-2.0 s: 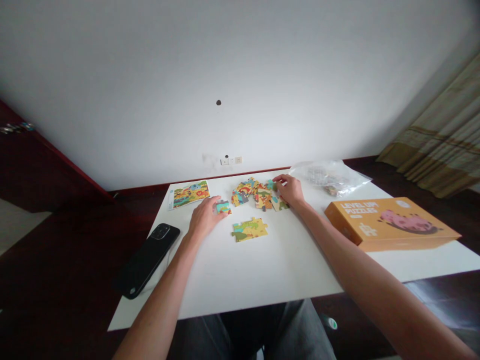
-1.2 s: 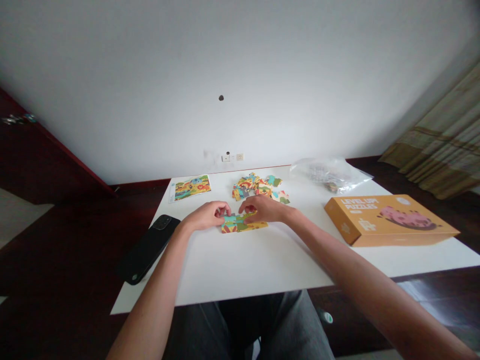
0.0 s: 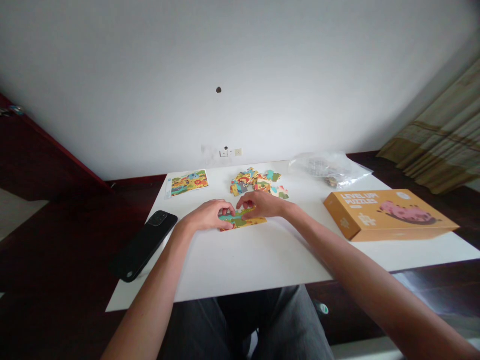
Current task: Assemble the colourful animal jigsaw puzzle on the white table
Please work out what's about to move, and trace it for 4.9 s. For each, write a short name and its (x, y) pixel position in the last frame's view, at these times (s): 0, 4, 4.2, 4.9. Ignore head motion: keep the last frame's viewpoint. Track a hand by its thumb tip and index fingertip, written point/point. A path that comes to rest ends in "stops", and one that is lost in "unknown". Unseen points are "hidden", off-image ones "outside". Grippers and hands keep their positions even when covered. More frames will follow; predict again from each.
teal and red corner puzzle piece: (227, 220) (218, 224) (222, 222) (214, 222)
teal and green edge puzzle piece: hidden (246, 201) (238, 209) (229, 219)
left hand: (232, 227)/(234, 218) (283, 256)/(280, 239) (231, 232)/(230, 210) (217, 228)/(221, 214)
right hand: (244, 217)/(239, 211) (250, 194)/(248, 189) (241, 204)/(237, 201) (235, 216)/(229, 214)

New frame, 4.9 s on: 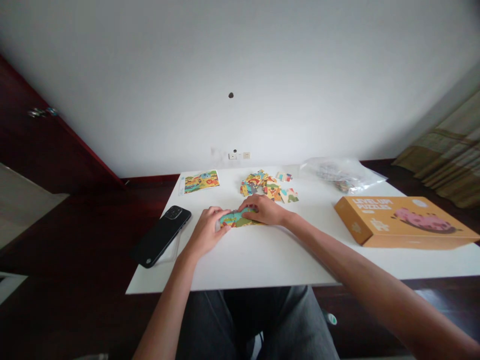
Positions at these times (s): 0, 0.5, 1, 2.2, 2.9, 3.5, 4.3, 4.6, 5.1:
yellow-green joined puzzle section: (253, 220) (256, 218) (260, 216) (256, 220) (269, 217) stops
yellow, teal and grey edge puzzle piece: hidden hidden hidden hidden hidden hidden (250, 185) (254, 187) (246, 196)
left hand: (228, 225)/(232, 212) (233, 225)/(238, 220) (232, 227)/(234, 222) (232, 227)/(238, 219) (234, 225)/(239, 216) (249, 196)/(248, 181) (238, 180)/(243, 179) (243, 185)/(248, 186) (223, 176)/(229, 171)
right hand: (245, 215)/(239, 213) (243, 215)/(243, 214) (258, 226)/(247, 215) (248, 228)/(239, 221) (264, 187)/(260, 188) (279, 177)/(276, 177) (260, 186)/(255, 185) (258, 184)/(252, 182) (246, 197)/(240, 189)

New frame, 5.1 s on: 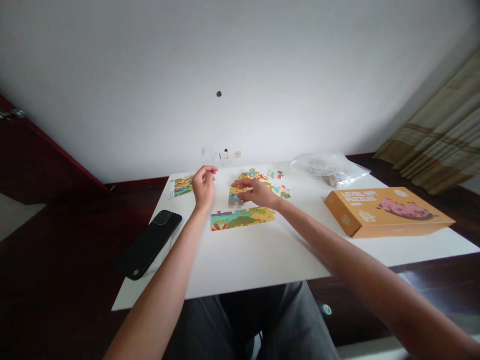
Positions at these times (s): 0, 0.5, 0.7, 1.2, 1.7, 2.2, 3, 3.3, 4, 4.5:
yellow, teal and grey edge puzzle piece: (237, 196) (216, 208) (217, 209) (217, 210) (228, 211) stops
right hand: (238, 197)/(232, 189) (222, 205)/(214, 201) (223, 205)/(215, 202) (222, 206)/(214, 202) (263, 171)/(258, 171) (273, 172)/(270, 174) (263, 183)/(261, 177) (279, 177)/(269, 174) (279, 174)/(273, 171) (274, 176)/(272, 172)

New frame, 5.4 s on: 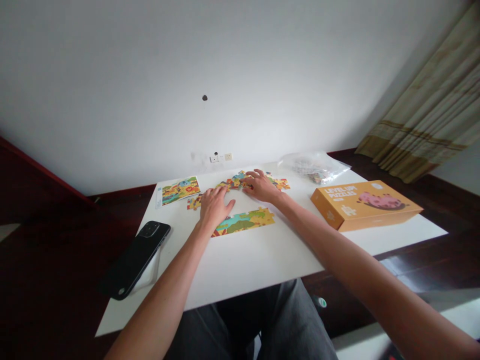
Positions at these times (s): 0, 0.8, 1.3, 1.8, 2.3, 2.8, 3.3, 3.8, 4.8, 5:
left hand: (232, 200)/(228, 187) (232, 201)/(225, 189) (222, 195)/(216, 183) (228, 200)/(227, 192) (230, 200)/(231, 192) (231, 201)/(230, 192) (228, 193)/(226, 188) (224, 189)/(224, 188) (218, 184)/(223, 186) (220, 185)/(225, 186)
right hand: (243, 188)/(240, 182) (240, 189)/(238, 187) (250, 177)/(245, 171) (259, 174)/(255, 170) (249, 182)/(245, 176) (265, 177)/(261, 174) (257, 186)/(255, 175) (258, 188)/(257, 176) (231, 212)/(225, 210) (232, 212)/(225, 211)

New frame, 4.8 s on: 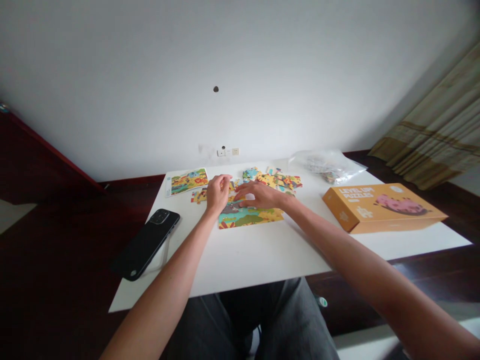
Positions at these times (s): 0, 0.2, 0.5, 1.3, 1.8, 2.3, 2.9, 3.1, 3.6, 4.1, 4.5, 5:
teal and red corner puzzle piece: (227, 222) (227, 222) (227, 222) (227, 222) (228, 225) (226, 228) (226, 232) stops
left hand: (228, 177)/(233, 179) (229, 177)/(234, 179) (230, 178)/(235, 180) (244, 189)/(241, 199) (247, 199)/(246, 205) (241, 192)/(243, 195) (230, 190)/(232, 189) (218, 190)/(215, 184) (223, 193)/(221, 179) (218, 192)/(220, 181) (209, 192)/(213, 182) (219, 189)/(216, 173)
right hand: (240, 205)/(233, 203) (240, 205)/(233, 204) (240, 205)/(234, 205) (265, 172)/(258, 173) (280, 169)/(272, 168) (271, 173)/(265, 171) (252, 192)/(250, 188) (249, 205)/(245, 196) (242, 201)/(236, 199) (254, 181)/(250, 182) stops

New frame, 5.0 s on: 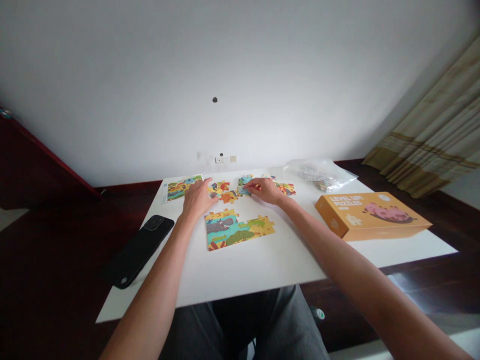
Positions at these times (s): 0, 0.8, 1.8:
yellow and orange puzzle piece: (229, 196) (246, 209) (243, 213)
left hand: (215, 196)/(212, 180) (235, 215)/(232, 205) (235, 213)/(233, 204)
right hand: (249, 188)/(244, 188) (244, 208)/(236, 204) (242, 214)/(237, 209)

